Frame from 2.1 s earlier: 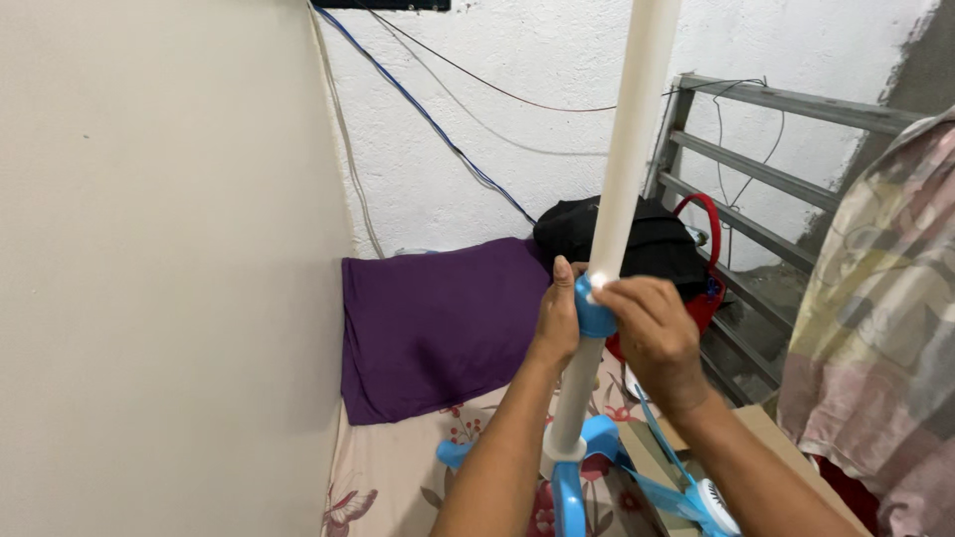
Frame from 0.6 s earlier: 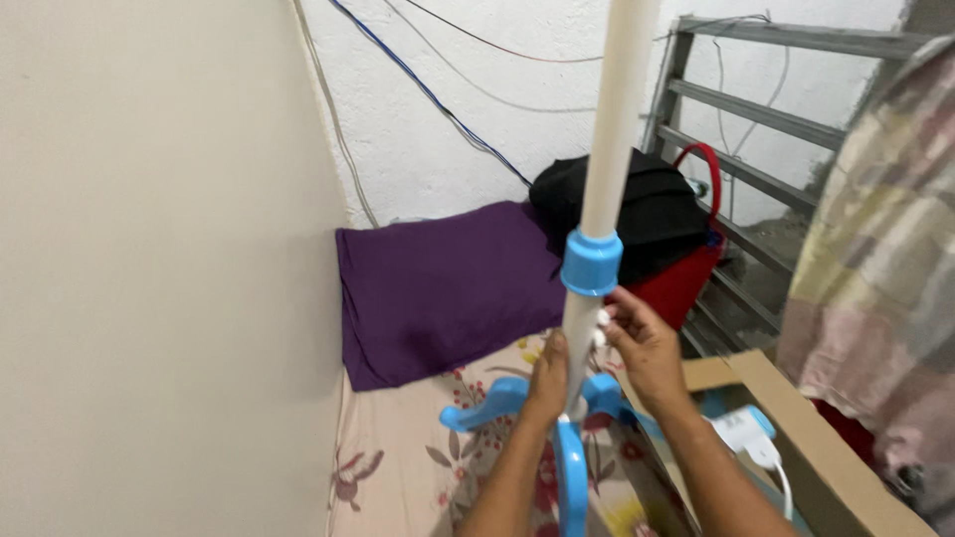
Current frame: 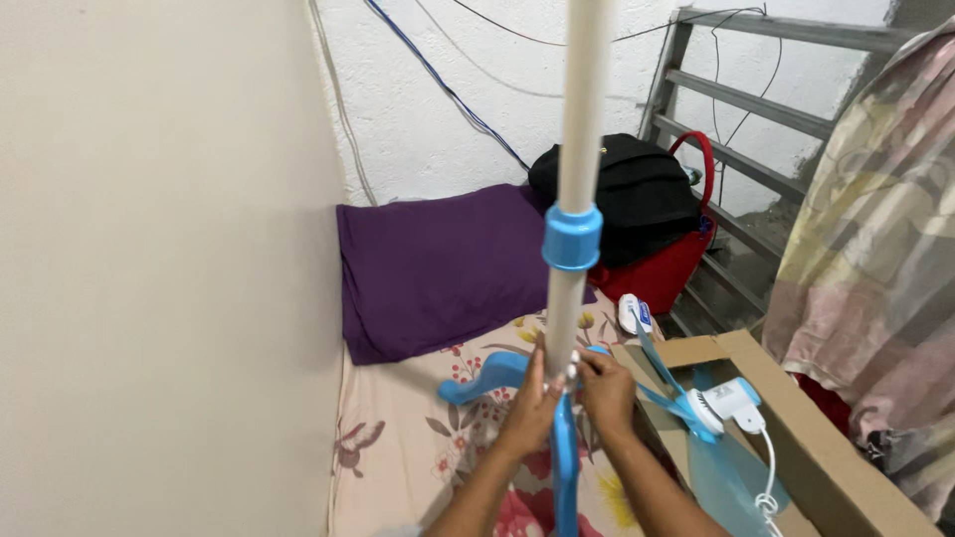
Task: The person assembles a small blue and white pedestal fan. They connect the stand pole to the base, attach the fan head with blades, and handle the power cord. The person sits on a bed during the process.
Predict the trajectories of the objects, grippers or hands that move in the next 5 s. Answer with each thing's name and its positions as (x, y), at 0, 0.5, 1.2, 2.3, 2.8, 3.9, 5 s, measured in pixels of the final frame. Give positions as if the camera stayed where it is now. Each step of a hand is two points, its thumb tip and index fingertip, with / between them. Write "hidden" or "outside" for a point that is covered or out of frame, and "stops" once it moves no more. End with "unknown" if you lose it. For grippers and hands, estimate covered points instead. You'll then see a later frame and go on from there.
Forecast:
blue and white fan stand: (566, 295) (599, 290) (601, 289) (603, 293) (608, 297) (612, 291) (617, 287)
small white wipe: (573, 365) (609, 305) (539, 334) (572, 364) (593, 353) (575, 365) (529, 358)
left hand: (559, 373)/(538, 334) (572, 412)/(547, 358) (571, 418)/(539, 390) (565, 420)/(544, 398) (568, 420)/(545, 398) (568, 415)/(555, 394) (569, 426)/(569, 402)
right hand: (580, 355)/(579, 342) (615, 322)/(613, 312) (556, 350)/(543, 330) (578, 382)/(572, 368) (594, 356)/(592, 350) (581, 367)/(583, 364) (546, 380)/(535, 358)

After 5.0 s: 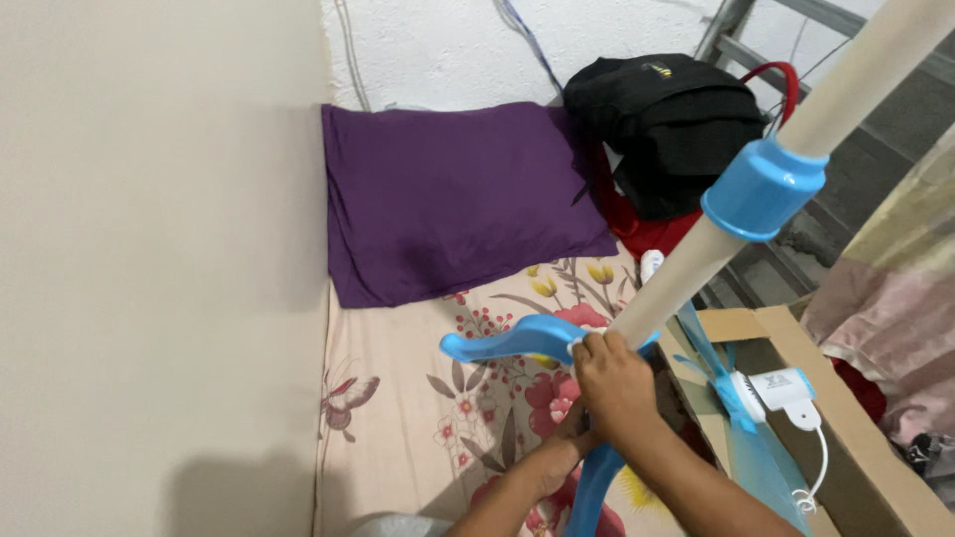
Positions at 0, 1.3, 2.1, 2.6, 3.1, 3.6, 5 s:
blue and white fan stand: (686, 268) (666, 265) (653, 266) (657, 274) (641, 273) (620, 272) (655, 168)
small white wipe: (573, 348) (612, 369) (612, 381) (612, 389) (600, 378) (602, 370) (716, 451)
left hand: (610, 430)/(602, 393) (553, 385)/(547, 351) (543, 377)/(537, 345) (545, 381)/(536, 352) (553, 384)/(540, 345) (599, 334)/(583, 311) (668, 287)/(622, 286)
right hand: (593, 377)/(581, 349) (622, 375)/(624, 367) (628, 374)/(628, 369) (618, 399)/(618, 389) (599, 403)/(607, 388) (610, 386)/(610, 372) (727, 465)/(713, 450)

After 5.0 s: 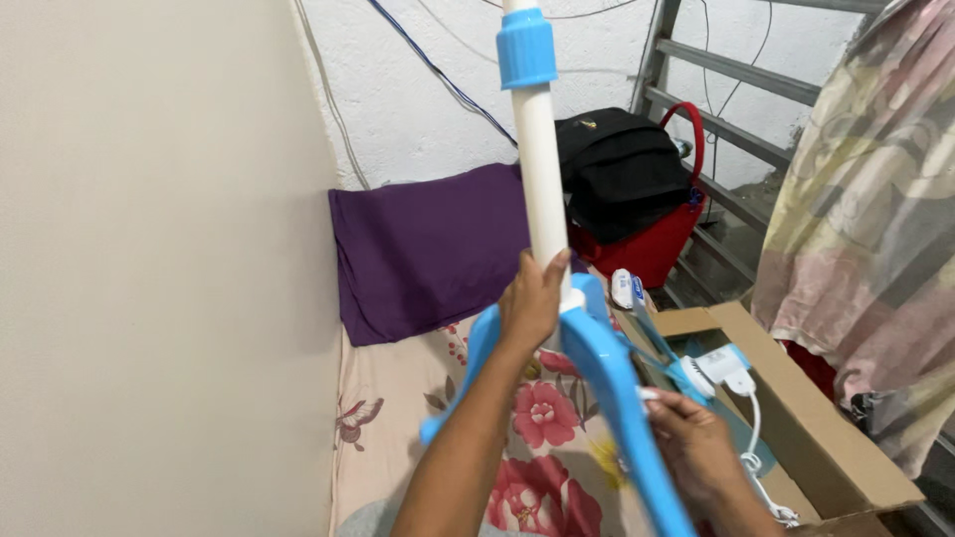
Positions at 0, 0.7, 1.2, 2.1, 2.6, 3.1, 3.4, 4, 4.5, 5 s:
blue and white fan stand: (540, 172) (548, 176) (570, 273) (526, 305) (520, 293) (520, 280) (516, 295) (513, 303) (493, 297) (483, 283)
small white wipe: (648, 394) (812, 282) (791, 324) (866, 443) hidden hidden hidden hidden hidden hidden
fan head with blue blades and cord: (707, 370) (707, 370) (707, 370) (707, 370) (707, 370) (707, 370) (707, 370) (707, 370) (707, 370) (508, 352)
open cardboard box: (761, 418) (761, 418) (761, 418) (761, 418) (685, 399) (687, 379) (664, 379) (653, 375) (663, 371) (663, 371)
left hand: (563, 254)/(543, 264) (581, 205)/(572, 231) (587, 258)/(605, 281) (525, 325)/(544, 330) (515, 312)/(539, 319) (506, 299)/(529, 308) (497, 310)/(519, 319) (487, 312)/(512, 323) (469, 317)/(499, 326) (461, 318)/(496, 323)
right hand: (657, 403)/(646, 394) (826, 310)/(803, 296) (807, 339)/(795, 319) (865, 451)/(855, 431) (720, 417)/(743, 420) (736, 397)/(733, 404) (726, 406)/(715, 411) (727, 388)/(722, 405) (577, 375)/(568, 378) (522, 363)/(524, 359)

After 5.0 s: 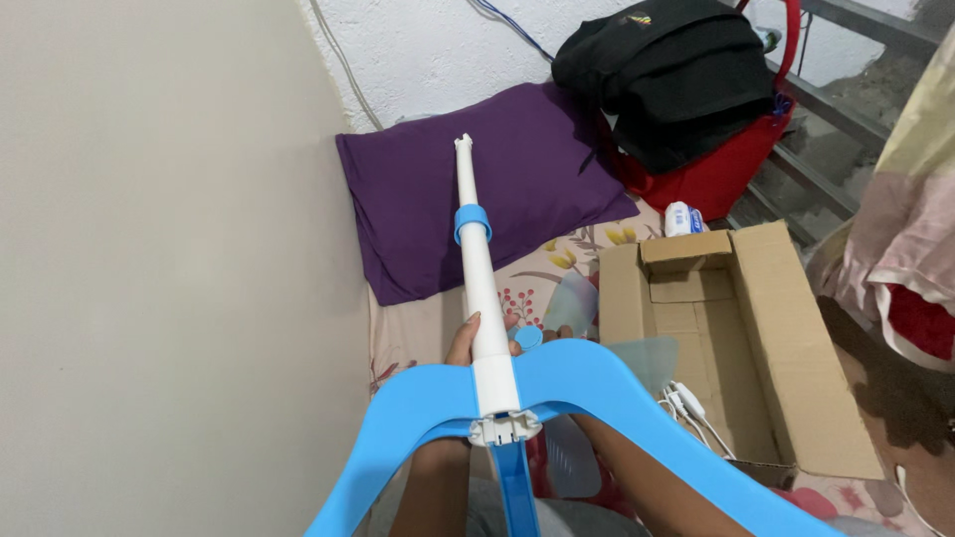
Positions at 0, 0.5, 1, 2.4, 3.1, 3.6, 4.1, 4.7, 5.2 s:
blue and white fan stand: (482, 292) (470, 296) (469, 298) (707, 349) (852, 390) (852, 390) (852, 390) (712, 364) (778, 416)
small white wipe: hidden hidden hidden hidden hidden hidden (903, 496) outside (918, 517)
fan head with blue blades and cord: (537, 343) (562, 336) (561, 343) (807, 341) (817, 375) (842, 385) (809, 368) (810, 378) (810, 378)
left hand: (472, 317)/(516, 318) (463, 316)/(507, 315) (463, 318)/(509, 316) (638, 343)/(661, 348) (784, 367)/(821, 304) (784, 447)/(826, 391) (797, 448)/(815, 405) (709, 390)/(653, 352) outside/(864, 474)
right hand: (555, 352)/(559, 345) (574, 344)/(581, 328) (565, 331)/(578, 306) (845, 345)/(818, 344) (812, 369)/(788, 376) (823, 418)/(824, 420) (910, 450)/(845, 443) outside (939, 509)/(909, 456)

